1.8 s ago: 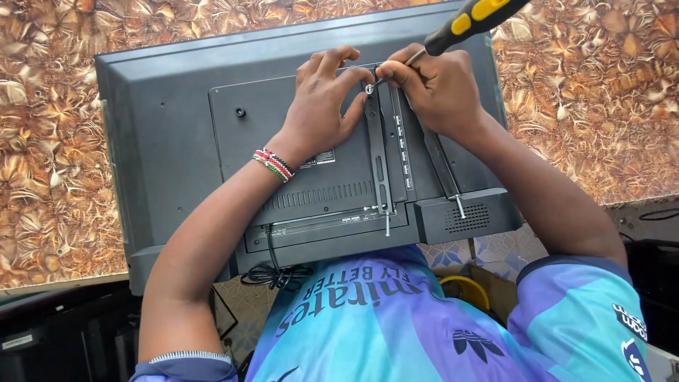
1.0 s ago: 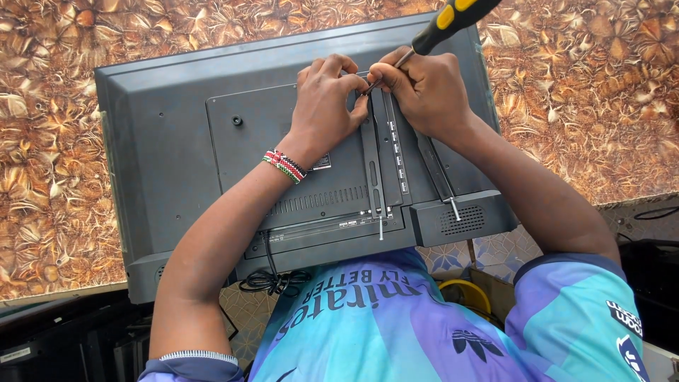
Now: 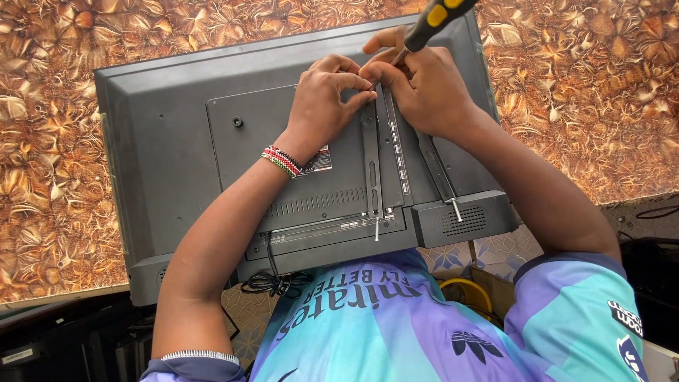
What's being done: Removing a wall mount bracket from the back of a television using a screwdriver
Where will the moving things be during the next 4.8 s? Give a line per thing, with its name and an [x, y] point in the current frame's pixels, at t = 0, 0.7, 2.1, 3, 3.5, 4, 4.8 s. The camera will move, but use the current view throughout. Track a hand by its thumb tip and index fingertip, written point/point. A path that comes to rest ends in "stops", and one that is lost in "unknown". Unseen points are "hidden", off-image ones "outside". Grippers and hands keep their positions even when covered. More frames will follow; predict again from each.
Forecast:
black and yellow screwdriver: [408, 48] [399, 47] [375, 58] [371, 61] [366, 58] [372, 53] [410, 30]
left hand: [375, 95]/[371, 87] [356, 97]/[367, 88] [350, 92]/[360, 102] [342, 91]/[358, 92] [343, 98]/[355, 99] [349, 87]/[352, 101] [347, 97]/[353, 102]
right hand: [372, 63]/[368, 52] [365, 68]/[363, 79] [365, 96]/[382, 103] [362, 93]/[380, 101] [360, 93]/[387, 97] [354, 91]/[375, 83] [372, 44]/[374, 68]

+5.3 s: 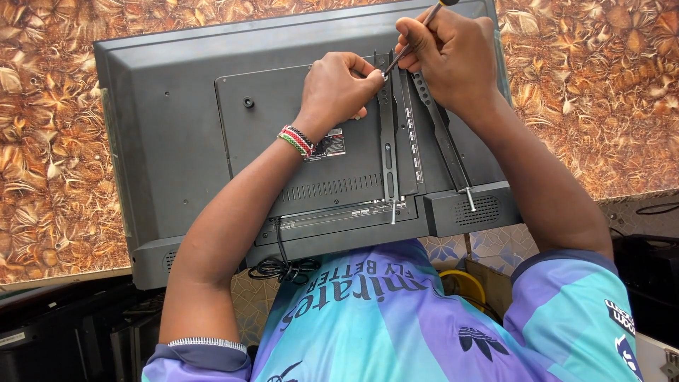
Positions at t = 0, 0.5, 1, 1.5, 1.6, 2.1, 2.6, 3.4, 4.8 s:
black and yellow screwdriver: [438, 6] [424, 21] [451, 23] [454, 25] [452, 26] [450, 15] [436, 16] [422, 24] [431, 7]
right hand: [398, 18]/[404, 45] [395, 21]/[405, 52] [413, 36]/[411, 50] [414, 38]/[411, 49] [413, 39]/[410, 50] [407, 34]/[408, 44] [402, 32]/[403, 46] [397, 33]/[400, 49] [392, 36]/[388, 49]

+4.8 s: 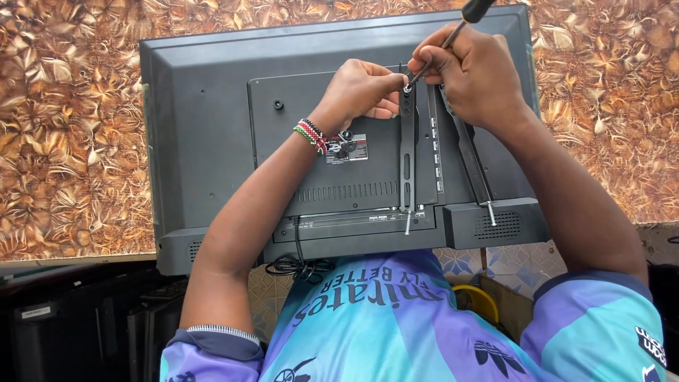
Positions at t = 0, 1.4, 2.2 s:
black and yellow screwdriver: [465, 21] [459, 24] [445, 32]
right hand: [423, 48]/[419, 60] [425, 48]/[412, 58] [405, 56]/[420, 67]

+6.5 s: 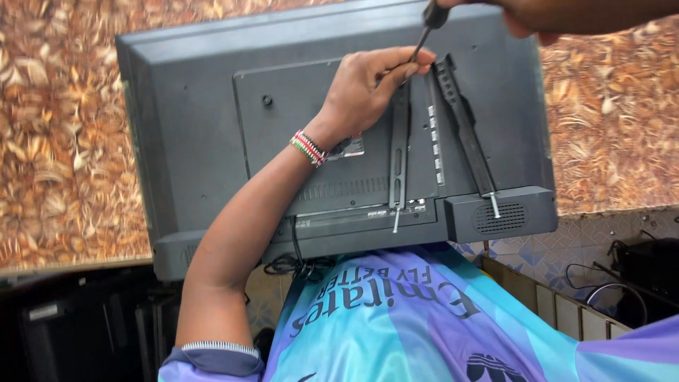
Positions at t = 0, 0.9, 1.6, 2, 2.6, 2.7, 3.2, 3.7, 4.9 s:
black and yellow screwdriver: hidden [585, 106] [573, 96] [584, 96] stops
black metal mount bracket: [400, 138] [398, 117] stops
silver screw with washer: hidden [325, 149] [325, 139] [325, 134] [331, 146] [333, 148] [339, 159] [355, 141] [349, 139]
left hand: [416, 63]/[430, 54] [316, 50]/[292, 78] [321, 149]/[322, 133] [328, 140]/[327, 136] [321, 151]/[326, 149] [324, 157]/[328, 154] [346, 169]/[348, 158] [342, 141]/[348, 131] [347, 148]/[349, 139]

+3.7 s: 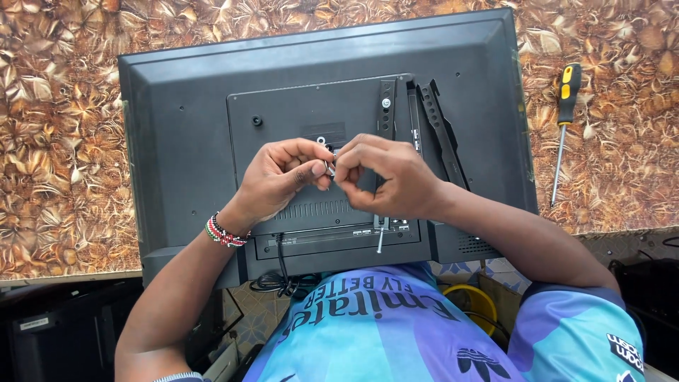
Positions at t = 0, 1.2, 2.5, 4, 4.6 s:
black metal mount bracket: [385, 133] [385, 133] [382, 154] [402, 145] [401, 145]
silver screw with washer: [330, 169] [324, 167] [377, 238] [437, 211] [437, 210]
small black plastic spacer: hidden hidden [342, 187] [375, 174] hidden
left hand: [322, 166]/[329, 157] [327, 173]/[330, 164] [340, 194]/[348, 179] [374, 181]/[380, 168] [369, 182]/[382, 173]
right hand: [342, 181]/[338, 180] [334, 168]/[325, 163] [385, 248]/[382, 242] [442, 218]/[440, 211] [442, 219]/[440, 212]

